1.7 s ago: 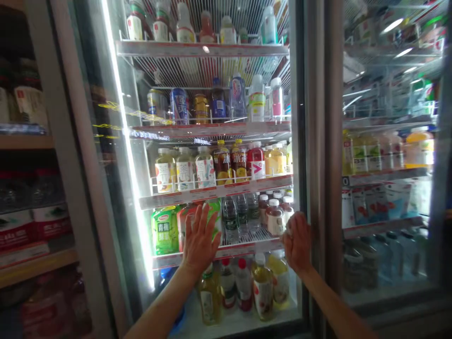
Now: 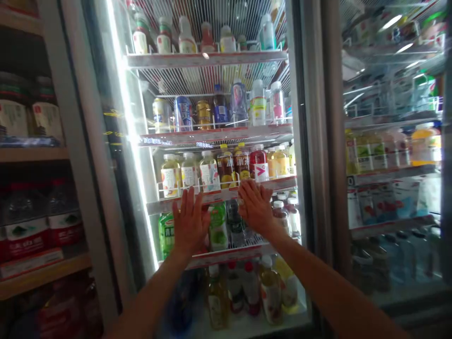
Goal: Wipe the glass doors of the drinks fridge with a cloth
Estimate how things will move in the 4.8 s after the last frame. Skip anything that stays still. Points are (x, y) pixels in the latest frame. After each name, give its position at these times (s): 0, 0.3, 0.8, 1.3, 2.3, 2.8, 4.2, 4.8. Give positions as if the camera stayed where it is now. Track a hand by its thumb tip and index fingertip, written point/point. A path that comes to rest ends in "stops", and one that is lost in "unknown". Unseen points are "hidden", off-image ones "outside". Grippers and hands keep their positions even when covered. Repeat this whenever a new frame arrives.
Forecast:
small beige patterned cloth: (253, 199) (294, 185) (291, 182) (264, 187) (196, 203) (172, 208) (202, 180) (241, 178)
left hand: (209, 212)/(202, 192) (204, 212)/(196, 192) (206, 212)/(198, 193) (200, 213)/(192, 194) (158, 221)/(146, 202) (134, 231)/(128, 211) (151, 209)/(141, 187) (201, 198)/(195, 177)
right hand: (242, 206)/(239, 186) (284, 186)/(292, 168) (281, 184)/(286, 166) (253, 192)/(256, 173) (189, 212)/(182, 195) (158, 216)/(150, 202) (188, 194)/(182, 178) (229, 190)/(224, 173)

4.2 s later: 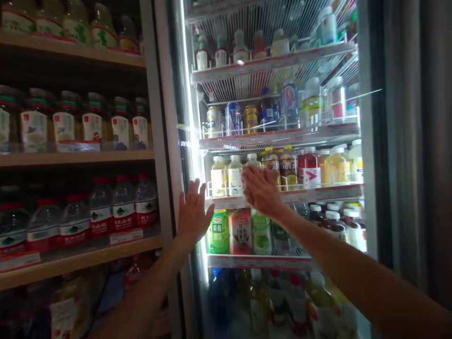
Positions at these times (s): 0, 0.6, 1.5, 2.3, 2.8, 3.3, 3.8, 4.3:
small beige patterned cloth: (257, 181) (299, 181) (357, 165) (384, 210) (375, 244) (348, 237) (324, 229) (301, 248)
left hand: (212, 204)/(205, 184) (258, 199)/(253, 177) (287, 192)/(289, 170) (300, 210)/(303, 186) (305, 249)/(307, 227) (294, 257)/(300, 237) (279, 255)/(283, 235) (258, 252)/(261, 232)
right hand: (244, 194)/(238, 178) (285, 193)/(280, 175) (343, 171)/(341, 152) (365, 211)/(376, 192) (356, 245)/(365, 227) (332, 251)/(327, 231) (313, 244)/(305, 225) (292, 258)/(280, 242)

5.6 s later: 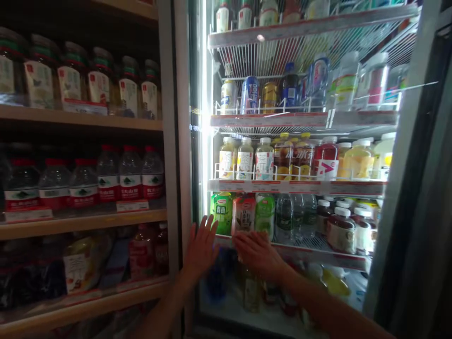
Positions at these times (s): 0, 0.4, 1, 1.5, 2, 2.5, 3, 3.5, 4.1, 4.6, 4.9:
small beige patterned cloth: (251, 246) (229, 240) (213, 221) (262, 241) (306, 234) (347, 219) (371, 221) (395, 261) (378, 244) (361, 210) (340, 216)
left hand: (216, 237)/(217, 219) (196, 238)/(197, 219) (189, 241)/(188, 222) (221, 232)/(221, 212) (262, 222)/(266, 201) (288, 223)/(295, 201) (299, 225)/(303, 204) (306, 243)/(312, 224) (299, 242)/(309, 224) (267, 232)/(272, 213) (248, 229)/(251, 210)
right hand: (239, 249)/(230, 240) (217, 244)/(210, 233) (202, 236)/(196, 225) (252, 244)/(243, 233) (294, 241)/(284, 226) (327, 231)/(325, 211) (351, 227)/(358, 208) (371, 254)/(384, 238) (357, 243)/(367, 226) (331, 218)/(338, 198) (318, 218)/(322, 198)

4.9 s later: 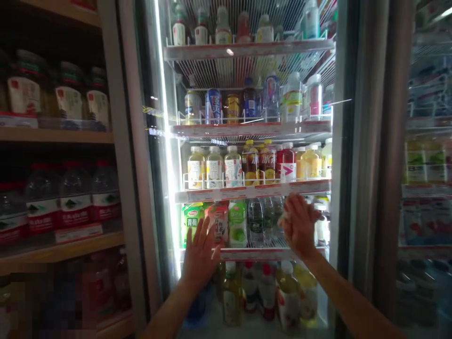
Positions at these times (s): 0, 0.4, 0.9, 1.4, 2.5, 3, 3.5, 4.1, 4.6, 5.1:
small beige patterned cloth: (295, 218) (269, 217) (293, 201) (319, 200) (256, 211) (208, 185) (189, 180) (250, 186) (230, 187) (225, 170)
left hand: (217, 243)/(217, 223) (211, 242)/(209, 222) (209, 243)/(206, 222) (213, 244)/(205, 221) (262, 229)/(260, 209) (214, 198)/(212, 180) (202, 193)/(197, 178) (245, 199)/(247, 183) (230, 203)/(231, 187) (225, 185)/(225, 171)
right hand: (279, 221)/(280, 203) (259, 222)/(255, 203) (272, 208)/(275, 189) (302, 201)/(307, 185) (269, 231)/(271, 209) (293, 202)/(303, 181) (293, 198)/(302, 179) (285, 191)/(290, 170) stops

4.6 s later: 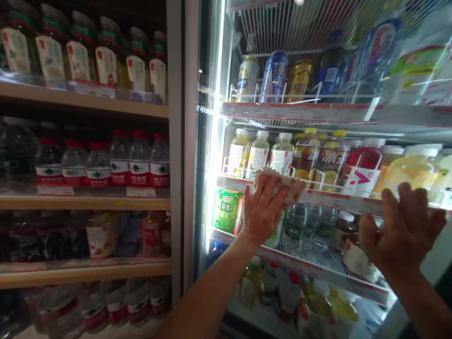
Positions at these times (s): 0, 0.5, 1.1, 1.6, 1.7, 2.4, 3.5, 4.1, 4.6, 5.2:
small beige patterned cloth: (279, 186) (277, 165) (235, 155) (214, 144) (247, 149) (275, 159) (231, 135) (304, 159) (279, 149) (253, 145)
left hand: (274, 204)/(280, 187) (273, 183)/(276, 166) (247, 167)/(246, 151) (232, 157)/(226, 140) (254, 165)/(253, 146) (274, 173)/(281, 155) (246, 152)/(241, 133) (296, 173)/(307, 157) (277, 165)/(284, 147) (258, 163)/(261, 143)
right hand: (362, 213)/(385, 187) (363, 215)/(383, 187) (360, 213)/(377, 188) (359, 212)/(384, 191) (359, 212)/(384, 191) (360, 212)/(382, 190) (358, 176)/(382, 145) (363, 180)/(388, 149) (364, 181)/(388, 150) (366, 183)/(384, 154)

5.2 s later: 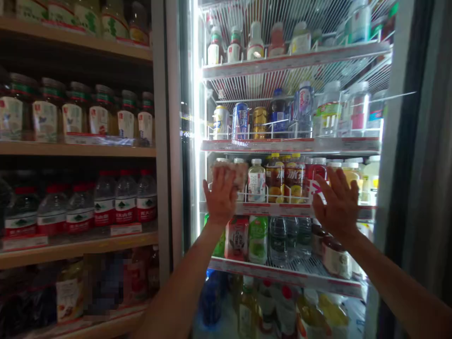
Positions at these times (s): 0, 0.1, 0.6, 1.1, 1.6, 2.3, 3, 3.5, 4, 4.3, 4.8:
small beige patterned cloth: (230, 175) (210, 173) (213, 175) (256, 188) (258, 178) (345, 176) (319, 163) (320, 185) (299, 205) (363, 210) (346, 218)
left hand: (235, 189)/(235, 173) (224, 185)/(220, 170) (226, 189)/(220, 173) (252, 200)/(255, 186) (265, 195)/(267, 177) (234, 202)/(223, 182) (234, 202)/(222, 182) (234, 203)/(221, 182) (239, 209)/(230, 189) (242, 215)/(237, 197) (243, 215)/(237, 198)
right hand: (313, 195)/(316, 174) (314, 194)/(316, 174) (313, 194)/(316, 173) (316, 194)/(315, 174) (313, 197)/(318, 175) (324, 187)/(330, 167) (303, 181)/(308, 158) (308, 202)/(317, 180) (293, 224)/(293, 204) (333, 222)/(351, 203) (323, 232)/(335, 212)

